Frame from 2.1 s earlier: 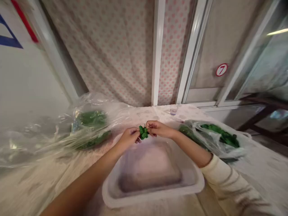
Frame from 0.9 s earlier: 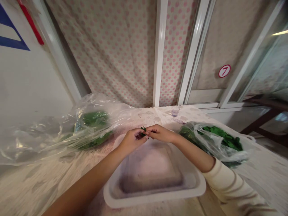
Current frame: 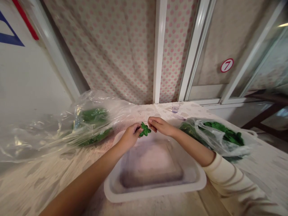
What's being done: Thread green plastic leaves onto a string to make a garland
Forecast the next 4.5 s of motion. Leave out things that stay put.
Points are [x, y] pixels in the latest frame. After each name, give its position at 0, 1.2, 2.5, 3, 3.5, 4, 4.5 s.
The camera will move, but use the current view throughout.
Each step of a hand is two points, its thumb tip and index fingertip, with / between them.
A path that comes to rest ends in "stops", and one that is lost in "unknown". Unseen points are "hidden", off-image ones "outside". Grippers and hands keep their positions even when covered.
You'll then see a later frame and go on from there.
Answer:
stack of green plastic leaves: [144, 130] [145, 133] [145, 138] [144, 137] [143, 135] [143, 131] [141, 129]
left hand: [144, 129]/[145, 131] [145, 130]/[146, 134] [146, 130]/[144, 136] [146, 129]/[143, 135] [143, 127]/[141, 134] [141, 124]/[140, 131] [140, 123]/[139, 129]
right hand: [148, 120]/[151, 127] [145, 128]/[151, 133] [147, 134]/[148, 131] [147, 133]/[148, 131] [147, 133]/[149, 132] [149, 134]/[151, 132] [150, 137]/[154, 134]

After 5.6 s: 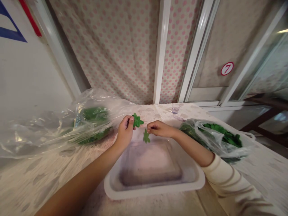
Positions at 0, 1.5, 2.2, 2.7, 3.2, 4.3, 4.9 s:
stack of green plastic leaves: [137, 121] [144, 132] [138, 125] [138, 123] [138, 122] [145, 127] [145, 128]
green plastic leaf: hidden hidden [142, 130] [143, 132] [143, 132] [136, 147] [136, 147]
left hand: [134, 117]/[134, 123] [144, 126]/[142, 133] [139, 124]/[136, 119] [137, 121]/[135, 118] [137, 121]/[134, 118] [145, 128]/[141, 117] [145, 128]/[141, 118]
right hand: [147, 132]/[152, 134] [146, 128]/[145, 128] [146, 128]/[145, 129] [146, 130]/[145, 132] [146, 131]/[144, 132] [148, 122]/[144, 121] [149, 123]/[143, 121]

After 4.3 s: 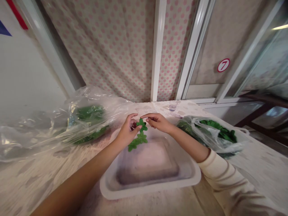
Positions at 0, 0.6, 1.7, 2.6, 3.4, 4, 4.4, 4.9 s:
left hand: [142, 125]/[138, 115] [142, 126]/[138, 116] [142, 126]/[139, 117] [141, 125]/[138, 116] [142, 128]/[141, 118] [142, 130]/[146, 127] [142, 129]/[142, 127] [141, 128]/[140, 128]
right hand: [145, 120]/[141, 119] [146, 120]/[140, 119] [146, 121]/[140, 119] [146, 121]/[139, 119] [144, 125]/[144, 125] [149, 125]/[145, 126] [150, 116]/[147, 123] [150, 114]/[146, 124]

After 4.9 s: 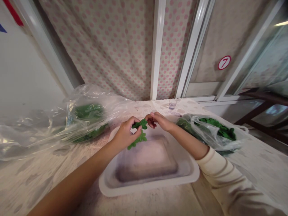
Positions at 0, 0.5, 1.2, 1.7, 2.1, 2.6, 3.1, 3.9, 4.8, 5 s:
left hand: [140, 127]/[139, 127] [140, 127]/[139, 126] [139, 124]/[139, 122] [139, 125]/[137, 119] [142, 124]/[138, 118] [141, 123]/[139, 117] [140, 123]/[138, 117] [140, 123]/[138, 116] [142, 124]/[139, 116] [139, 120]/[138, 120]
right hand: [150, 113]/[146, 123] [149, 113]/[146, 123] [149, 112]/[145, 123] [147, 114]/[145, 123] [143, 124]/[147, 126] [143, 122]/[148, 125] [143, 120]/[140, 117] [144, 120]/[140, 116] [143, 121]/[144, 123] [144, 118]/[146, 120]

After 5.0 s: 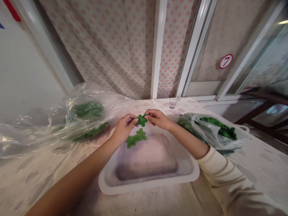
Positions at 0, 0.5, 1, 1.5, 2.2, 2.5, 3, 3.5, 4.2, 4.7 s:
left hand: [139, 119]/[138, 119] [139, 119]/[138, 120] [143, 123]/[141, 123] [142, 125]/[141, 129] [142, 125]/[142, 128] [142, 125]/[142, 127] [142, 125]/[142, 128] [142, 125]/[142, 127] [144, 127]/[142, 131] [143, 127]/[141, 131]
right hand: [144, 117]/[146, 119] [144, 118]/[146, 121] [144, 117]/[146, 120] [144, 121]/[138, 119] [144, 120]/[138, 118] [144, 120]/[138, 118] [144, 120]/[138, 119] [145, 120]/[138, 119] [143, 124]/[142, 122] [144, 124]/[144, 124]

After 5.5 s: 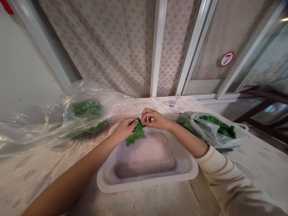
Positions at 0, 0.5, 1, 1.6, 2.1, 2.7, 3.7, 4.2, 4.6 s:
stack of green plastic leaves: [139, 124] [137, 123] [136, 121] [139, 126] [140, 126] [138, 124] [132, 116] [130, 114] [135, 117]
green plastic leaf: hidden hidden hidden hidden hidden hidden [137, 125] [137, 127] [144, 141]
left hand: [140, 120]/[139, 127] [137, 120]/[136, 126] [135, 116]/[134, 123] [138, 121]/[140, 123] [142, 125]/[140, 127] [138, 121]/[140, 121] [133, 118]/[132, 111] [131, 116]/[126, 108] [136, 119]/[131, 110]
right hand: [143, 125]/[142, 124] [143, 126]/[142, 126] [144, 126]/[142, 126] [144, 123]/[143, 123] [144, 123]/[144, 123] [144, 125]/[144, 125] [146, 129]/[144, 129] [146, 129]/[145, 129] [146, 118]/[141, 115]

